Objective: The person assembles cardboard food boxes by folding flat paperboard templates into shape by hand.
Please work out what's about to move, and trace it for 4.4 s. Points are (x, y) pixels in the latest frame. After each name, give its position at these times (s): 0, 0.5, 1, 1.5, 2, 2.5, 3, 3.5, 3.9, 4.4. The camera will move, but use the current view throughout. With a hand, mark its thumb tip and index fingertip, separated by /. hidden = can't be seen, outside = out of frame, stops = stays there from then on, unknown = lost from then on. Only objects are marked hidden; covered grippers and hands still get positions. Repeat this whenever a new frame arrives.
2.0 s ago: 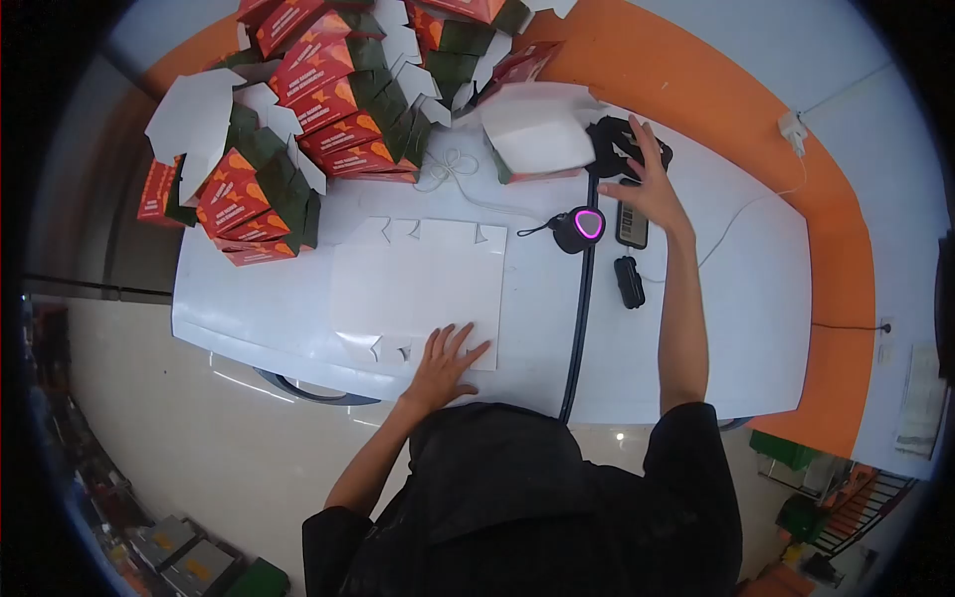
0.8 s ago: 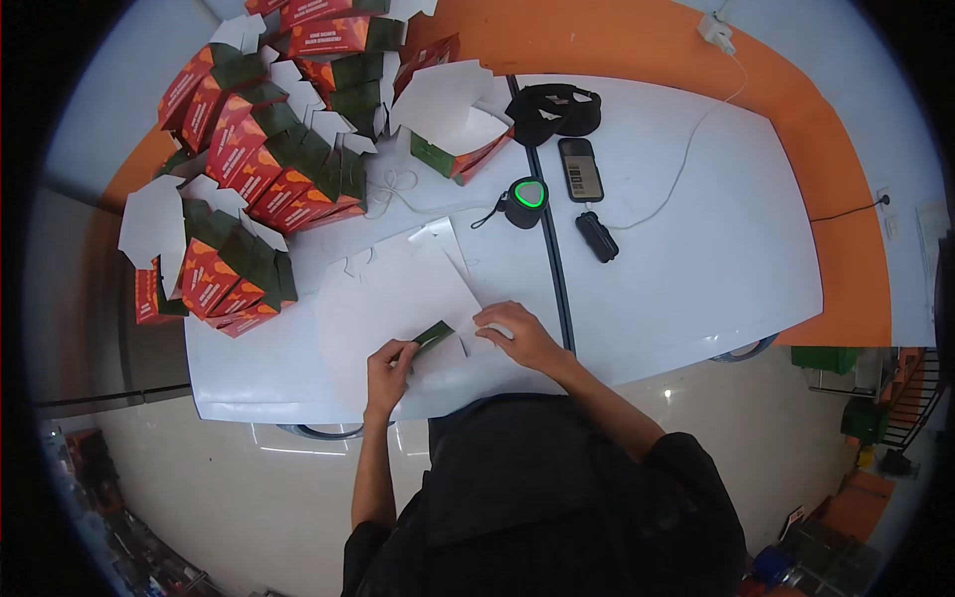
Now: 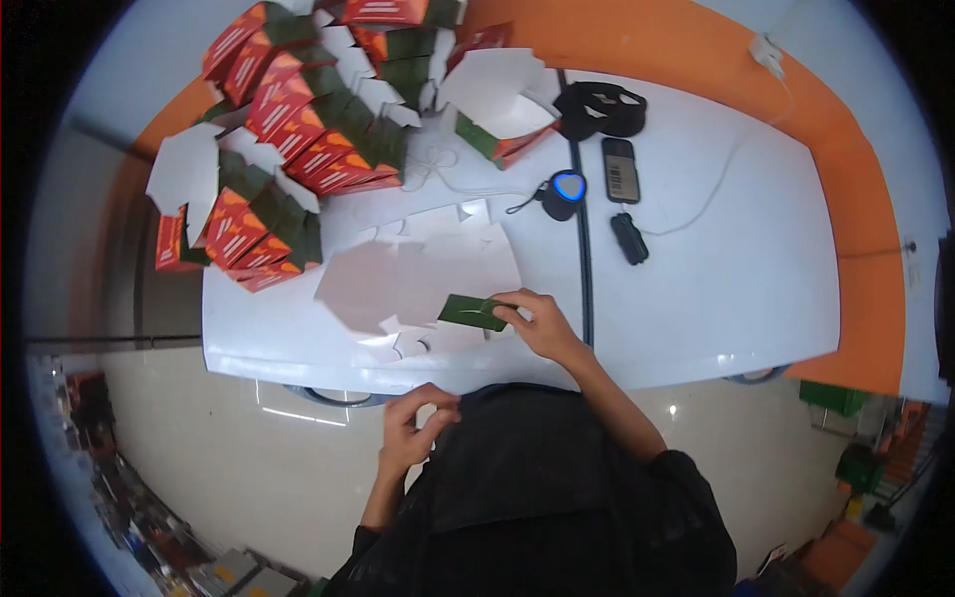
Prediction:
red and green paperboard food box: (422, 284) (415, 281) (492, 280) (535, 297) (492, 271) (495, 283) (461, 302) (488, 296) (476, 295) (472, 265)
left hand: (435, 392)/(442, 383) (437, 326)/(429, 308) (470, 367)/(474, 349) (481, 324)/(470, 294) (449, 335)/(445, 302) (454, 302)/(445, 296) (431, 327)/(433, 319) (455, 347)/(455, 345) (470, 350)/(468, 342) (493, 326)/(492, 316)
right hand: (497, 312)/(492, 299) (474, 328)/(467, 313) (477, 342)/(475, 319) (477, 341)/(477, 267) (525, 327)/(511, 319) (496, 312)/(489, 302) (486, 365)/(471, 347) (489, 323)/(489, 303) (485, 335)/(480, 319) (478, 363)/(495, 277)

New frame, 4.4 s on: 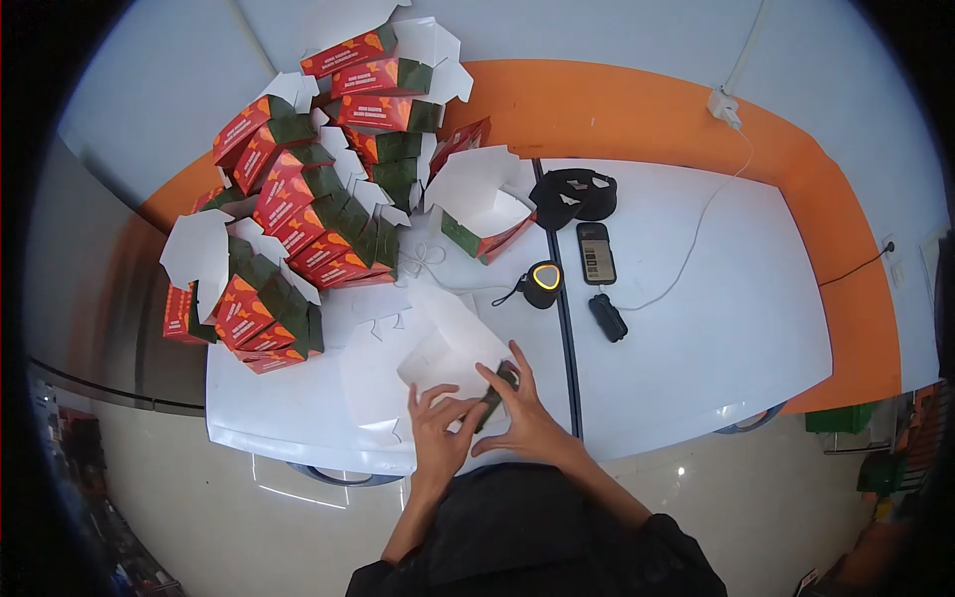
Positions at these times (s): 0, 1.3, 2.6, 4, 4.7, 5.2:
red and green paperboard food box: (458, 358) (484, 192) (474, 197) stops
red and green paperboard food box: (380, 373) (380, 373) (427, 363) (419, 351) (452, 363) (403, 357)
left hand: (481, 410)/(480, 401) (413, 423)/(369, 399) (365, 409)/(361, 407) (422, 388)/(412, 367) (429, 419)/(429, 411) (387, 402)/(385, 401)
right hand: (469, 443)/(480, 367) (523, 211)/(508, 210) (480, 444)/(459, 401) (466, 394)/(463, 389) (449, 416)/(446, 407) (460, 427)/(453, 402)

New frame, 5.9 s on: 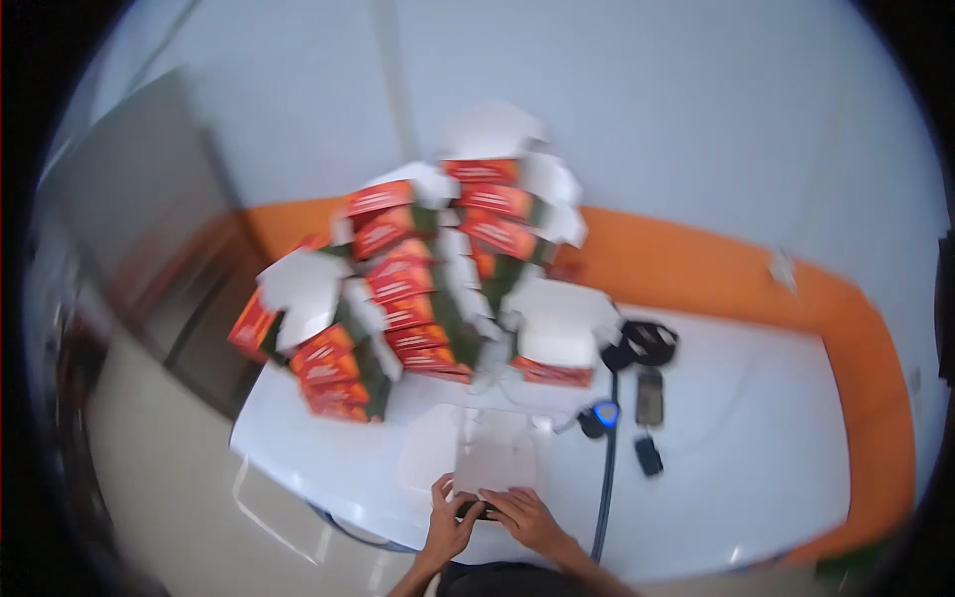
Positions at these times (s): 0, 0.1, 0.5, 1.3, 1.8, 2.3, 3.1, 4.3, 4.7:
red and green paperboard food box: (497, 460) (495, 461) (495, 467) (493, 443) (527, 493) (579, 467) (545, 483) (528, 486) (527, 475)
left hand: (481, 507)/(477, 501) (476, 502)/(471, 497) (464, 494)/(458, 490) (487, 500)/(479, 492) (521, 546)/(530, 523) (505, 509)/(503, 491) (497, 530)/(506, 503) (498, 509)/(500, 501) (496, 511)/(494, 509)
right hand: (492, 519)/(486, 494) (496, 516)/(497, 489) (528, 499)/(537, 473) (500, 506)/(497, 495) (530, 503)/(522, 491) (500, 534)/(518, 474) (523, 524)/(519, 524) (524, 520)/(519, 505) (541, 508)/(540, 487)

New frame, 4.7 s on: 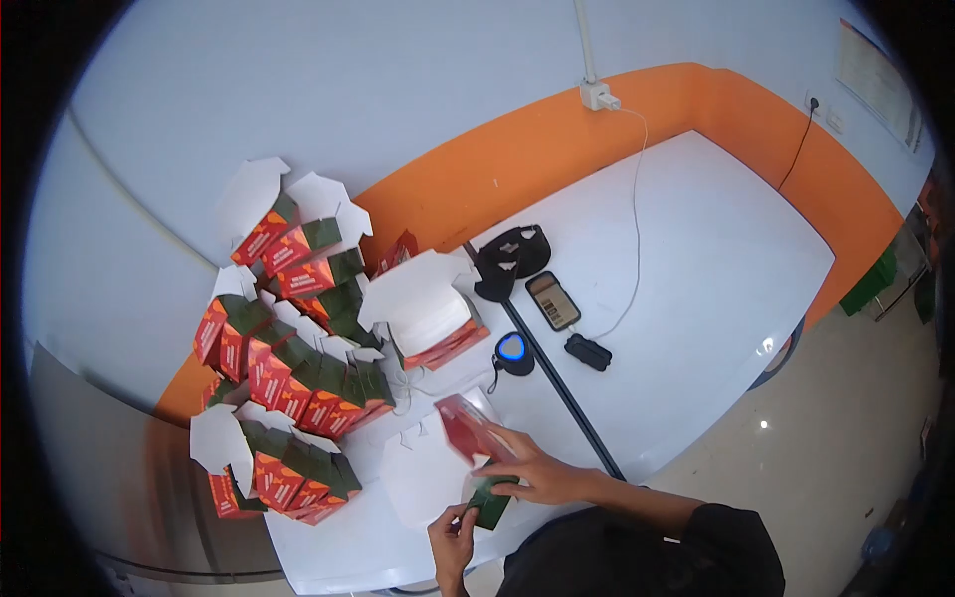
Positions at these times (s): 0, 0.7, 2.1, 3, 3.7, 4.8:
red and green paperboard food box: (480, 455) (463, 462) (422, 299) stops
red and green paperboard food box: (421, 475) (421, 475) (448, 465) (450, 470) (427, 493) (444, 461)
left hand: (472, 508)/(472, 506) (476, 508)/(474, 500) (478, 504)/(478, 494) (469, 495)/(473, 493) (475, 515)/(474, 510) (452, 506)/(443, 502)
right hand: (496, 486)/(478, 471) (483, 480)/(474, 473) (489, 378)/(484, 335) (510, 469)/(508, 463) (494, 508)/(478, 502) (477, 507)/(480, 503)

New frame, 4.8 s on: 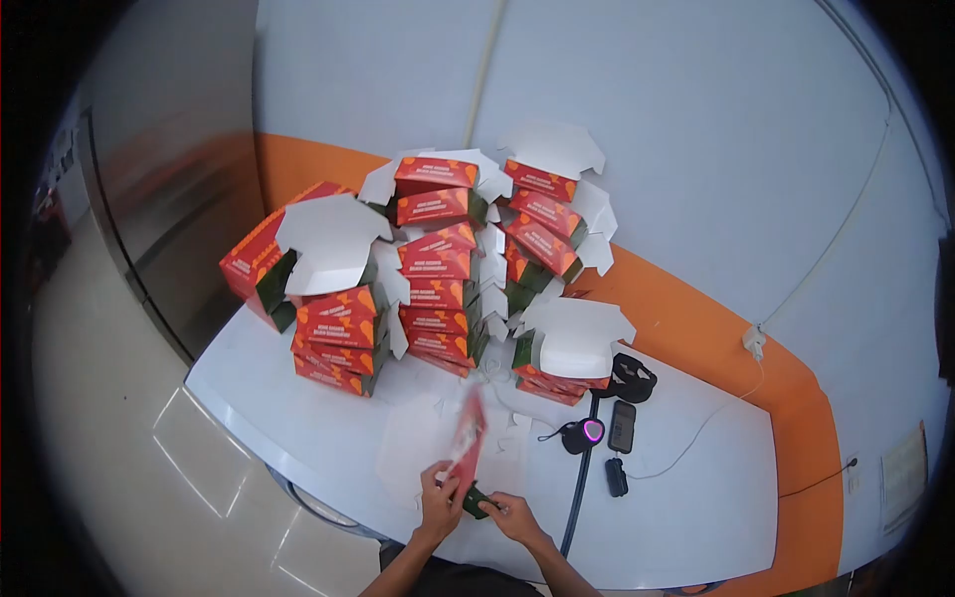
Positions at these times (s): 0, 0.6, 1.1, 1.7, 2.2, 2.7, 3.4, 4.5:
red and green paperboard food box: (480, 452) (520, 474) (507, 478) (489, 457) (494, 459) (476, 446) (371, 557) (341, 524)
left hand: (467, 488)/(465, 480) (499, 526)/(497, 480) (469, 494)/(465, 481) (469, 484)/(464, 452) (505, 485)/(507, 480) (470, 486)/(465, 483) outside outside
right hand: (480, 505)/(479, 504) (486, 496)/(479, 486) (503, 501)/(518, 456) (506, 503)/(502, 494) (515, 498)/(509, 487) (550, 515)/(559, 494) outside outside

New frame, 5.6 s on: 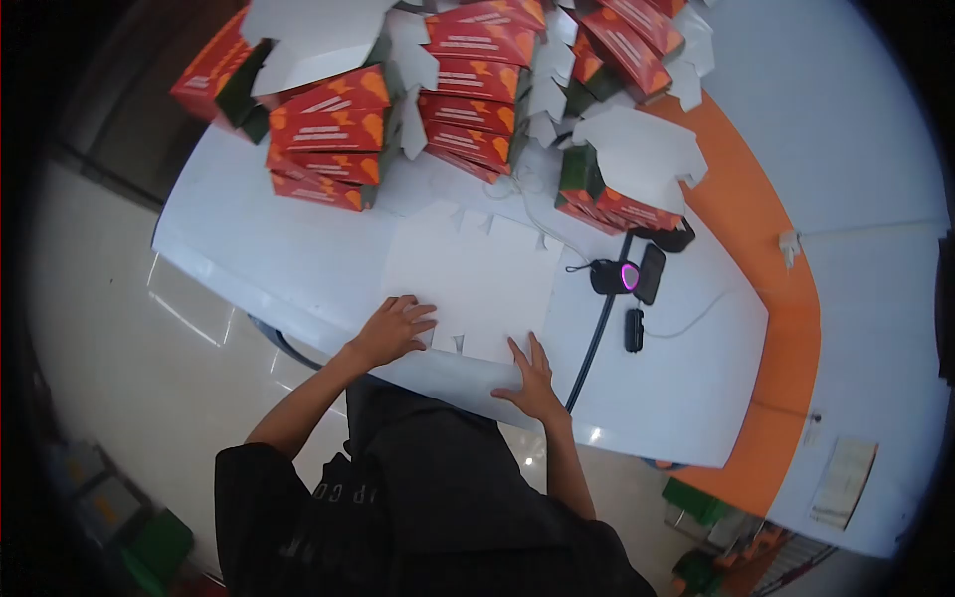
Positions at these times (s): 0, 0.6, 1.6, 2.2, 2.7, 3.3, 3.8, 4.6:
red and green paperboard food box: (475, 284) (463, 251) (518, 290) (508, 321) (502, 292) (550, 305) (553, 318) (560, 326)
left hand: (422, 344)/(433, 324) (413, 272)/(402, 250) (468, 332)/(480, 323) (456, 347)/(469, 342) (442, 326)/(439, 317) (514, 351)/(520, 342) (522, 365)/(540, 354) (531, 365)/(524, 340)
right hand: (506, 379)/(515, 343) (500, 329)/(500, 328) (494, 350)/(497, 342) (484, 365)/(486, 357) (522, 408)/(536, 378) (528, 368)/(532, 345) (519, 375)/(518, 367) (524, 404)/(563, 350)

